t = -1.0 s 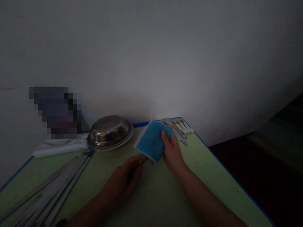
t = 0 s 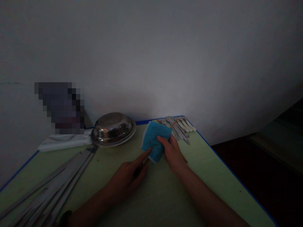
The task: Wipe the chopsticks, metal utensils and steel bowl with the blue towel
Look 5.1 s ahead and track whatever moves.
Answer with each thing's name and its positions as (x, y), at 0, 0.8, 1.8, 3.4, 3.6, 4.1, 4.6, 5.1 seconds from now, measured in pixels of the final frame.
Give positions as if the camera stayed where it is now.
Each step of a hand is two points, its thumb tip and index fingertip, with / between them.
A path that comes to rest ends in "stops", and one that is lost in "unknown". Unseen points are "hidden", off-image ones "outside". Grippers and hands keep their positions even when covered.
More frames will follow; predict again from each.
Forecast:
blue towel: (155, 141) (156, 141) (158, 144) (180, 132) (172, 135) (160, 141) (168, 136) (157, 139)
wooden chopstick: (145, 161) (146, 161) (147, 165) (162, 160) (160, 165) (157, 165) (159, 159) (153, 164)
left hand: (146, 167)/(151, 149) (146, 167)/(151, 149) (147, 169)/(153, 151) (145, 189)/(156, 184) (145, 199)/(155, 193) (151, 189)/(154, 183) (152, 177)/(151, 180) (152, 175)/(147, 183)
right hand: (159, 136)/(159, 131) (165, 130)/(159, 131) (169, 129)/(159, 131) (191, 127)/(185, 128) (185, 126)/(178, 128) (176, 130)/(170, 130) (181, 129)/(175, 129) (164, 131)/(167, 128)

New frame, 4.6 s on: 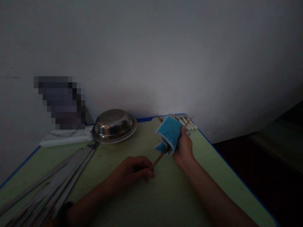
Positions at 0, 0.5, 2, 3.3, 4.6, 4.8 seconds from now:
blue towel: (169, 134) (158, 136) (157, 138) (157, 135) (155, 136) (155, 135)
wooden chopstick: (160, 156) (154, 160) (154, 165) (182, 117) stops
left hand: (153, 174)/(152, 176) (153, 172)/(148, 180) (146, 155)/(143, 158) (153, 170)/(153, 167) (151, 163)/(152, 180) (149, 158)/(153, 171)
right hand: (183, 126)/(176, 127) (166, 128)/(168, 125) (164, 131)/(163, 126) (166, 129)/(168, 123) (159, 133)/(158, 132) (161, 131)/(160, 130)

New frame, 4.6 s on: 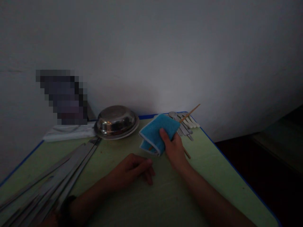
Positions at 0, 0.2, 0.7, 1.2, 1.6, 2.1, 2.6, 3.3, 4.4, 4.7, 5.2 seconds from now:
blue towel: (158, 133) (158, 133) (156, 132) (151, 135) (150, 136) (152, 133) (161, 130) (160, 134) (172, 139) (156, 148) (153, 150)
wooden chopstick: (187, 115) (188, 116) (188, 115) (177, 116) (174, 116) (175, 113) (155, 150) (153, 153) (157, 171) (156, 174) (159, 175)
left hand: (153, 160)/(154, 177) (152, 156)/(156, 168) (148, 149)/(149, 164) (148, 153)/(148, 167) (148, 157)/(144, 175) (151, 157)/(150, 172) (152, 158)/(147, 173) (152, 159)/(147, 173) (155, 168)/(150, 175) (143, 149)/(150, 153) (150, 151)/(146, 139)
right hand: (162, 130)/(161, 129) (164, 129)/(162, 128) (154, 136)/(158, 133) (148, 148)/(157, 129) (151, 142)/(156, 129) (155, 136)/(156, 130) (163, 137)/(165, 124) (171, 124)/(162, 124) (173, 125)/(169, 129) (162, 129)/(158, 133) (159, 131)/(156, 132)

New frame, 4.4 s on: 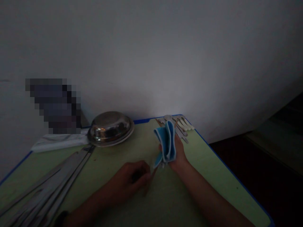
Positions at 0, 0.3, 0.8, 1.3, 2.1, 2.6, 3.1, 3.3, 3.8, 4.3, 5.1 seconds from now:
blue towel: (166, 143) (150, 153) (148, 155) (142, 166) (154, 144) (156, 144) (156, 141) (156, 141) (160, 137) (148, 145) (150, 141)
wooden chopstick: (152, 177) (151, 180) (154, 181) (149, 192) (154, 169) (150, 168) (149, 164) (149, 164) (152, 162) (167, 124) (169, 123)
left hand: (150, 174)/(145, 181) (137, 155)/(145, 158) (144, 157)/(141, 144) (136, 151)/(134, 146) (151, 181)/(148, 184) (150, 180)/(140, 186) (147, 175)/(137, 188) (147, 175)/(136, 187) (148, 178)/(136, 188) (145, 162)/(140, 176) (146, 162)/(141, 176)
right hand: (166, 129)/(163, 133) (156, 134)/(153, 138) (153, 136)/(151, 137) (143, 149)/(145, 147) (165, 129)/(162, 128) (169, 128)/(165, 128) (169, 129)/(166, 128) (169, 126)/(165, 126) (172, 127)/(168, 127) (160, 131)/(157, 133) (163, 130)/(160, 129)

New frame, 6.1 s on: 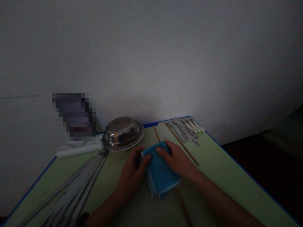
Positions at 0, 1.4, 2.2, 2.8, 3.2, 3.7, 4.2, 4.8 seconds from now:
blue towel: (161, 170) (166, 143) (165, 145) (173, 137) (167, 142) (171, 140) (167, 144) (162, 149)
wooden chopstick: (180, 197) (162, 166) (161, 169) (165, 164) (163, 166) (164, 174) (163, 173) (159, 177)
left hand: (150, 154)/(147, 152) (163, 175)/(158, 184) (165, 181)/(161, 180) (162, 182)/(156, 182) (163, 177)/(159, 183) (159, 185)/(155, 190) stops
right hand: (157, 149)/(160, 153) (177, 130)/(172, 130) (177, 132)/(175, 131) (187, 127)/(183, 126) (179, 130)/(175, 130) (184, 129)/(180, 128) (179, 130)/(175, 130) (174, 133)/(169, 134)

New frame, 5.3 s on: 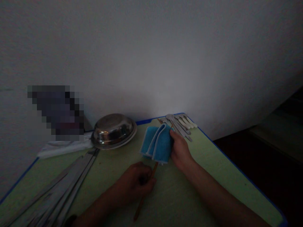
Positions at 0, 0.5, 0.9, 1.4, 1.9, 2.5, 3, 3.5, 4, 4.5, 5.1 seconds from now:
blue towel: (157, 144) (159, 142) (155, 145) (163, 137) (165, 135) (164, 136) (157, 138) (152, 145) (152, 151) (159, 159) (152, 149)
wooden chopstick: (154, 170) (155, 169) (154, 171) (157, 166) (159, 161) (160, 159) (152, 158) (167, 123) (147, 141) (145, 138) (144, 136)
left hand: (151, 181)/(145, 187) (153, 180)/(145, 188) (152, 180)/(144, 187) (152, 183)/(143, 187) (153, 175)/(147, 187) (154, 173)/(149, 184) (153, 168)/(147, 182) (146, 158)/(144, 170) (141, 153)/(139, 166) (139, 151)/(139, 166) (137, 149)/(142, 157)
right hand: (170, 129)/(165, 129) (172, 127)/(167, 128) (168, 129)/(164, 131) (176, 124)/(172, 124) (179, 124)/(174, 123) (180, 128)/(174, 127) (164, 132)/(162, 131) (163, 140)/(161, 129) (166, 149)/(163, 143) (167, 154)/(165, 162) (155, 181)/(157, 170)

